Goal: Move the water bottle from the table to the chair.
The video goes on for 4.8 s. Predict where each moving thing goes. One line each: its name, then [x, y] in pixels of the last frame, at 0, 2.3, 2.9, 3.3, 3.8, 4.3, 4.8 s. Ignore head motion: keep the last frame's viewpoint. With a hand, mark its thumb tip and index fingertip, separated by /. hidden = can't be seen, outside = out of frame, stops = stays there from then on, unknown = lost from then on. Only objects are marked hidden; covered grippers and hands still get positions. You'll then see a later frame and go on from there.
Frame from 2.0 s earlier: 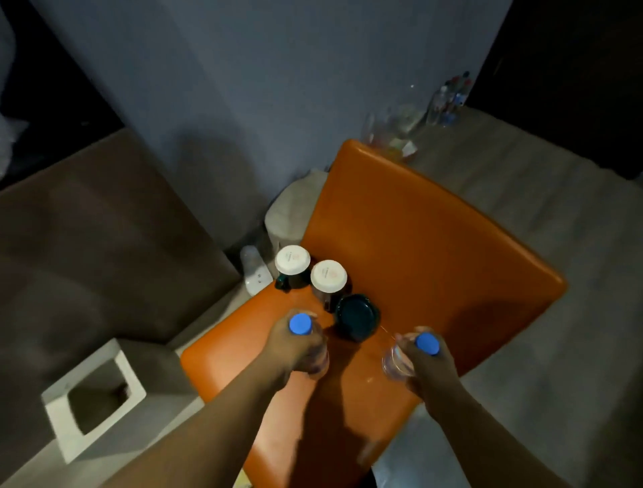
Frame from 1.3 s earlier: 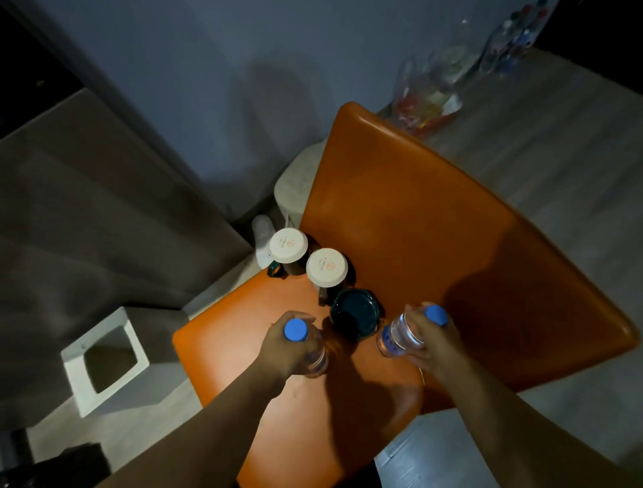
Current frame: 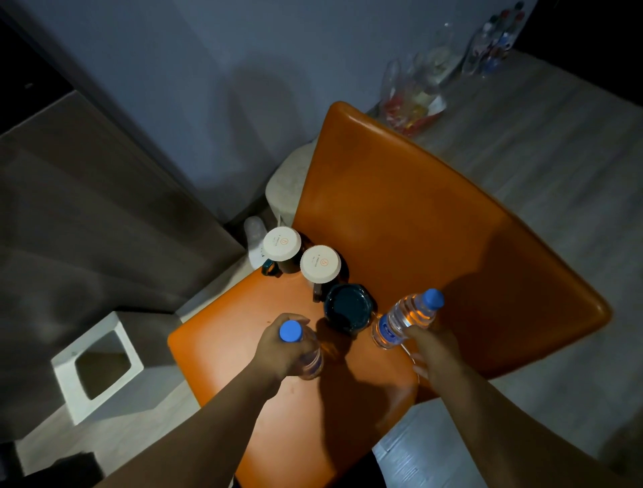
clear water bottle with blue cap: [302, 354] hidden [376, 299] [386, 289] [381, 291] [381, 291] hidden

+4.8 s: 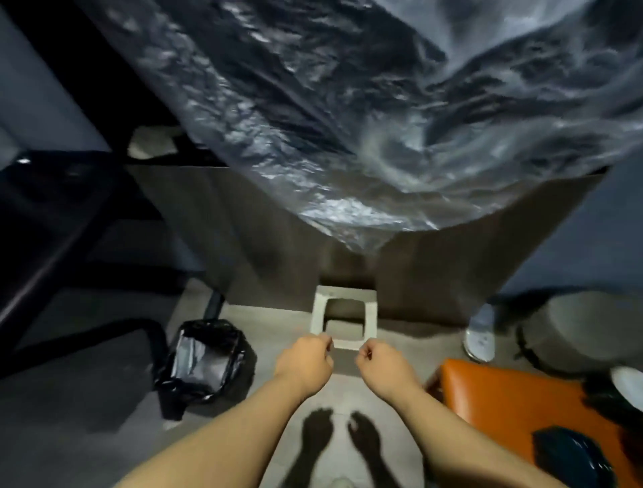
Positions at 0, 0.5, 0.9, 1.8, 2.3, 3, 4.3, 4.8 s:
left hand: [325, 348]/[330, 345] outside outside outside outside outside outside outside
right hand: [359, 352]/[357, 358] outside outside outside outside outside outside outside

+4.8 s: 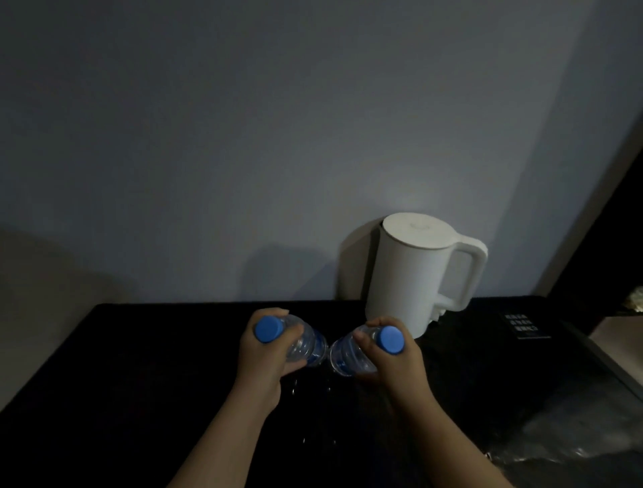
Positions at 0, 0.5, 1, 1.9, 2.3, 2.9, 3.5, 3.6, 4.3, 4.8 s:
clear water bottle with blue cap: [295, 340] outside hidden hidden hidden outside outside outside outside outside
clear water bottle with blue cap: [362, 351] outside hidden hidden hidden hidden outside outside outside outside
left hand: [301, 327]/[289, 314] outside unknown
right hand: [354, 337]/[363, 324] outside unknown

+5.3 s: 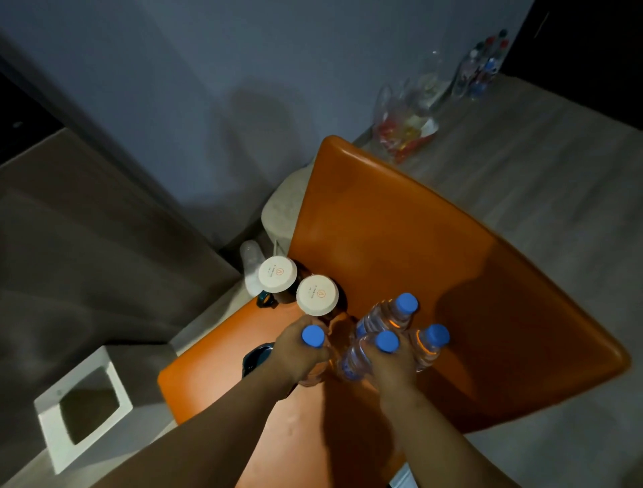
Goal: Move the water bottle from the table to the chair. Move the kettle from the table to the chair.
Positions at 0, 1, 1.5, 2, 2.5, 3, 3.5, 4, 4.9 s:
clear water bottle with blue cap: [313, 358] [343, 339] [352, 327] [352, 307] [343, 325] [343, 325] hidden hidden hidden
clear water bottle with blue cap: [364, 357] [372, 357] [373, 358] [372, 360] [363, 385] [349, 474] hidden hidden hidden
left hand: [327, 352]/[327, 332] [363, 327]/[357, 315] [369, 320]/[364, 296] [356, 325]/[358, 319] [325, 329]/[327, 320] outside/[125, 463] unknown
right hand: [362, 342]/[374, 329] [382, 345]/[386, 324] [383, 343]/[388, 323] [382, 344]/[387, 325] [367, 337]/[366, 315] [166, 487]/[173, 468] unknown

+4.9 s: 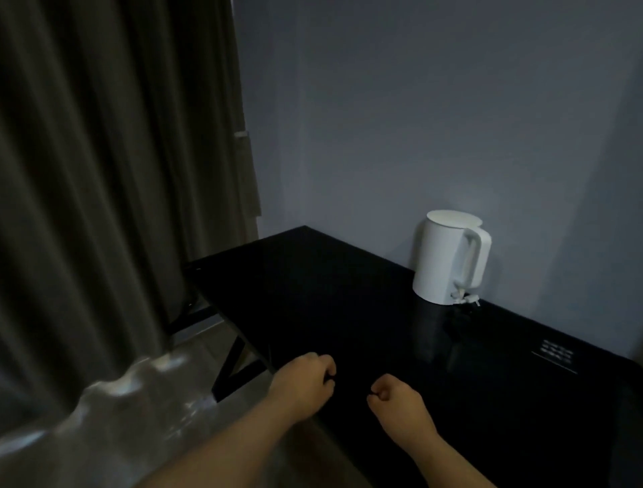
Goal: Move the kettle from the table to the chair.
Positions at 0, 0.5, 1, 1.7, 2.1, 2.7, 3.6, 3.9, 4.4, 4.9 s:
white electric kettle: [447, 257] [447, 257] [447, 257] [451, 258] [458, 259] [466, 256] [529, 292] stops
round white kettle base with plug: hidden hidden hidden hidden hidden [424, 266] [447, 271] [450, 278] [452, 287] [454, 277]
left hand: [334, 374]/[335, 364] [354, 289]/[358, 289] [418, 241]/[423, 235] [431, 236]/[445, 217] [431, 238]/[448, 220] [422, 250]/[429, 240] [450, 302]/[458, 297] [459, 312]/[465, 307] [456, 322]/[463, 312] [459, 305]/[461, 305]
right hand: [367, 391]/[367, 388] [388, 303]/[388, 302] [467, 253]/[490, 248] [442, 254]/[443, 253] [435, 243]/[435, 248] [447, 249]/[445, 247] [514, 277]/[509, 277] [505, 277]/[505, 281] stops

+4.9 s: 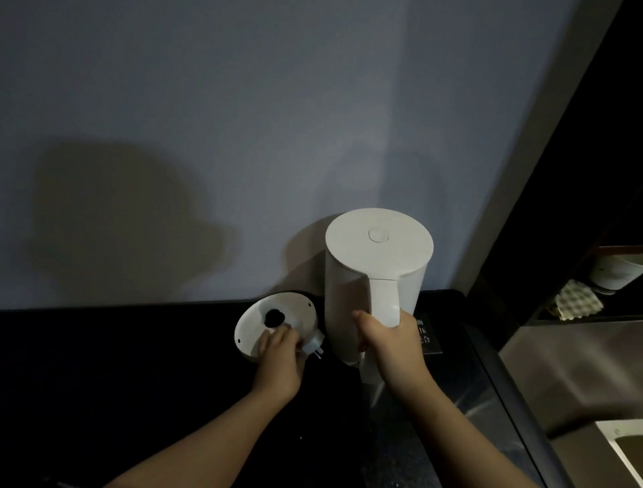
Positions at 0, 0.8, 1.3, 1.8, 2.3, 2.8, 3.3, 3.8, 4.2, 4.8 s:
white electric kettle: [375, 290] [368, 393] hidden hidden hidden hidden hidden hidden hidden outside
round white kettle base with plug: [275, 325] [219, 397] hidden hidden hidden hidden hidden outside outside outside
left hand: [299, 350]/[301, 346] [182, 368]/[186, 355] outside unknown
right hand: [354, 313]/[365, 328] [366, 339]/[356, 408] unknown

